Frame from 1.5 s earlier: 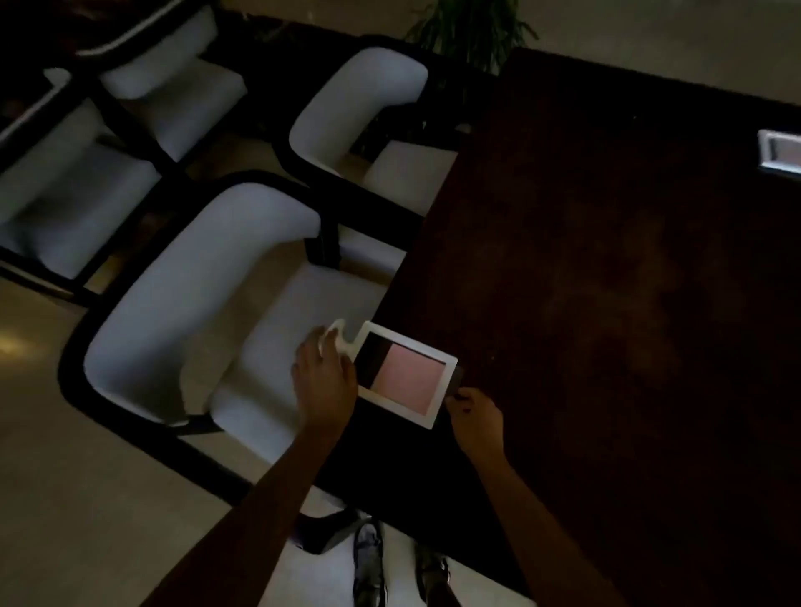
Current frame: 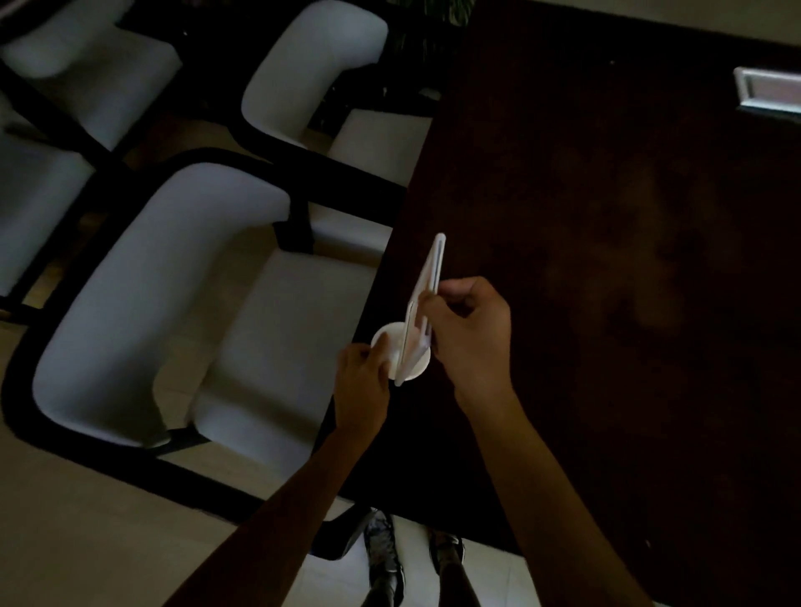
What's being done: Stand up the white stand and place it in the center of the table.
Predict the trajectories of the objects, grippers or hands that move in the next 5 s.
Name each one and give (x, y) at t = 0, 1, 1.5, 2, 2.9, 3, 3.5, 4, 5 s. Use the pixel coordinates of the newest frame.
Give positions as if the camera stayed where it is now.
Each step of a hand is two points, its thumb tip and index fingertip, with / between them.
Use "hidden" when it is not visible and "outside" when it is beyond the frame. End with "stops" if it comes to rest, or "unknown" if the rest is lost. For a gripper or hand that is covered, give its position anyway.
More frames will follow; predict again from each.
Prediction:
white sign stand with pink card: (418, 313) (428, 332) (527, 351) (659, 390) (756, 413) (755, 412) (756, 403) (756, 398) outside
left hand: (383, 369)/(383, 340) (399, 396)/(399, 366) (486, 405)/(486, 375) (597, 427)/(602, 396) (684, 450)/(680, 417) (681, 449)/(678, 418) (685, 438)/(676, 415) (681, 428)/(678, 407) outside
right hand: (424, 291)/(431, 284) (427, 378)/(429, 341) (508, 399)/(512, 358) (613, 431)/(622, 389) (687, 457)/(701, 408) (687, 457)/(701, 408) (688, 449)/(709, 402) (692, 440)/(714, 397) outside

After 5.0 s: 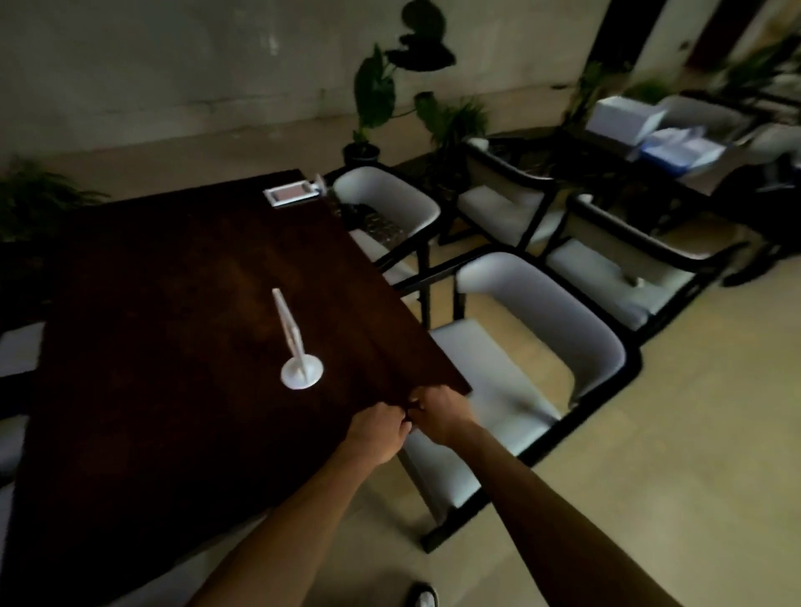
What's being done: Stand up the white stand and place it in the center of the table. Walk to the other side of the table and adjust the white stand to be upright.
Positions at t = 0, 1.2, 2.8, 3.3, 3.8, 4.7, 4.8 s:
left hand: (411, 418)/(401, 423) (754, 361)/(742, 362) (571, 195)/(560, 200) (500, 166)/(495, 173) (435, 146)/(432, 153) (347, 167)/(345, 174) (341, 169)/(340, 176)
right hand: (411, 404)/(408, 400) (760, 366)/(744, 360) (589, 187)/(587, 195) (514, 161)/(510, 163) (446, 147)/(443, 152) (355, 158)/(357, 161) (348, 159)/(350, 162)

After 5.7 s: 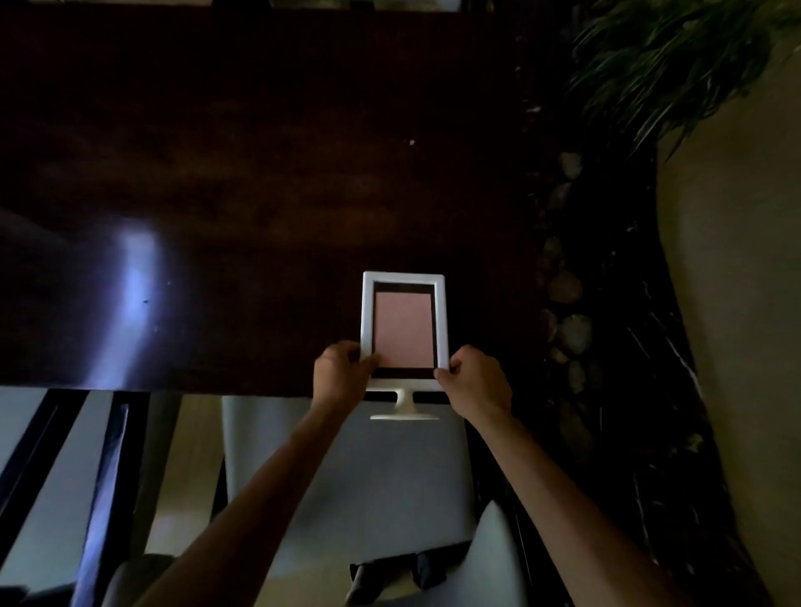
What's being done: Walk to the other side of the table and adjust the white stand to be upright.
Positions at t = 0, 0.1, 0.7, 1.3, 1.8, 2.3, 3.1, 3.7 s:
white sign stand with pink card: (404, 335) (404, 326) (407, 296) (418, 320) (421, 308) (420, 241) (415, 149) (415, 135)
left hand: (375, 352)/(364, 354) (373, 343)/(361, 345) (361, 322)/(353, 316) (374, 338)/(362, 324) (392, 373)/(387, 336) (397, 320)/(388, 277) (391, 244)/(385, 201) (393, 224)/(386, 201)
right hand: (437, 364)/(449, 367) (437, 359)/(450, 360) (441, 334)/(458, 335) (443, 343)/(462, 336) (408, 382)/(425, 338) (405, 321)/(425, 281) (404, 235)/(420, 202) (406, 213)/(418, 199)

